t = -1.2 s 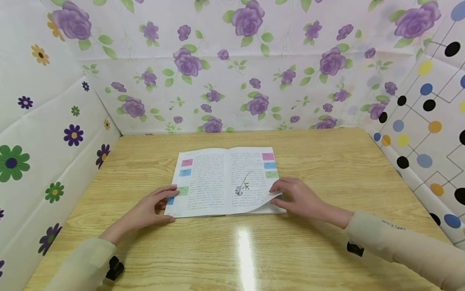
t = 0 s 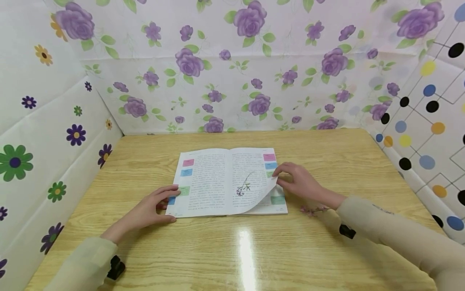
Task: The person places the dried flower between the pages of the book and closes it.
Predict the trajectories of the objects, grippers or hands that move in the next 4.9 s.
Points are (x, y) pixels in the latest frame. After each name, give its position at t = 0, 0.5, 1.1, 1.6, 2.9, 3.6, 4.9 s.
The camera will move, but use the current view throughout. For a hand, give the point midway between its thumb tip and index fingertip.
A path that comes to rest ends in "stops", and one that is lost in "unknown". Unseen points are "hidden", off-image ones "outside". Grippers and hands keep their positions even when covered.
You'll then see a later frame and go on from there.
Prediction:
right hand: (271, 179) (272, 172) (269, 162) (253, 149) (188, 155) (178, 170) (183, 177)

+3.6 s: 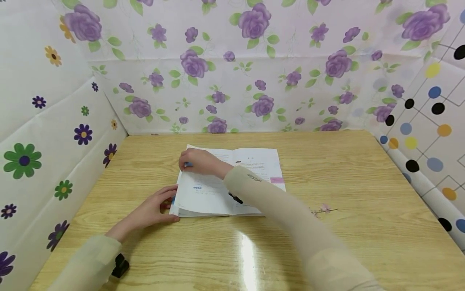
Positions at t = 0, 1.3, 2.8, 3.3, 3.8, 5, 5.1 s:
right hand: (181, 170) (187, 177) (192, 172) (232, 143) (299, 147) (331, 196) (331, 200)

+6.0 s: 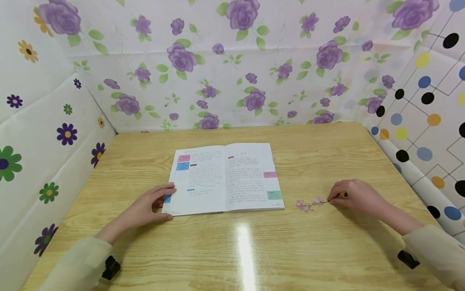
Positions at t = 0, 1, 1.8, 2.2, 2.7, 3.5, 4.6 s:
pink dried flower sprig: (310, 205) (313, 202) (307, 189) (304, 176) (294, 160) (267, 152) (240, 158)
right hand: (325, 201) (324, 197) (319, 184) (316, 169) (302, 151) (274, 140) (246, 143)

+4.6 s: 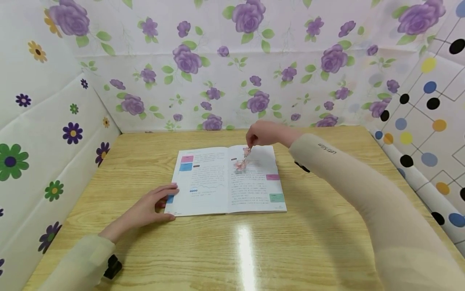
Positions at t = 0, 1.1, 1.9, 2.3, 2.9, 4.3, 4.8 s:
pink dried flower sprig: (243, 160) (239, 169) stops
right hand: (249, 145) (242, 157) (242, 160) (242, 154) (269, 156) (280, 193) (279, 194)

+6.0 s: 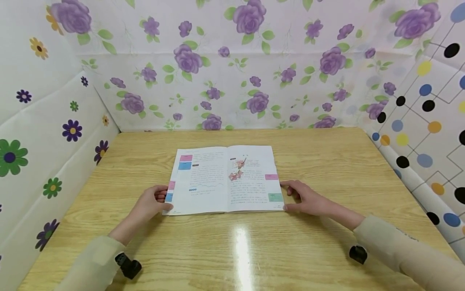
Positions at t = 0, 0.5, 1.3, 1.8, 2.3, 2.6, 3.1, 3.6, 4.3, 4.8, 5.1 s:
illustrated paperback book: (226, 179) (226, 179) (225, 179) (225, 180) (225, 179) (225, 178) (226, 177) (226, 176) (227, 174) (234, 173) (241, 174)
left hand: (170, 195) (170, 194) (172, 190) (173, 182) (174, 174) (174, 166) (178, 164) (181, 155) (190, 138) (203, 131) (213, 127)

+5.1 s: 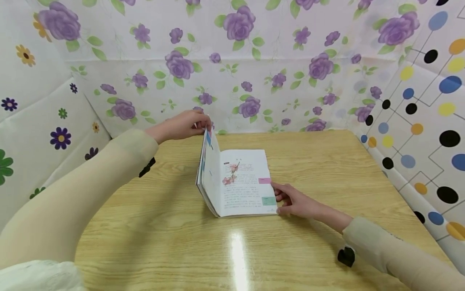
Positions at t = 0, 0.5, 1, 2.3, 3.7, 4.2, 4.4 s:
illustrated paperback book: (234, 178) (244, 179) (245, 179) (247, 183) stops
left hand: (205, 132) (222, 132) (238, 135) (262, 152) (264, 161) stops

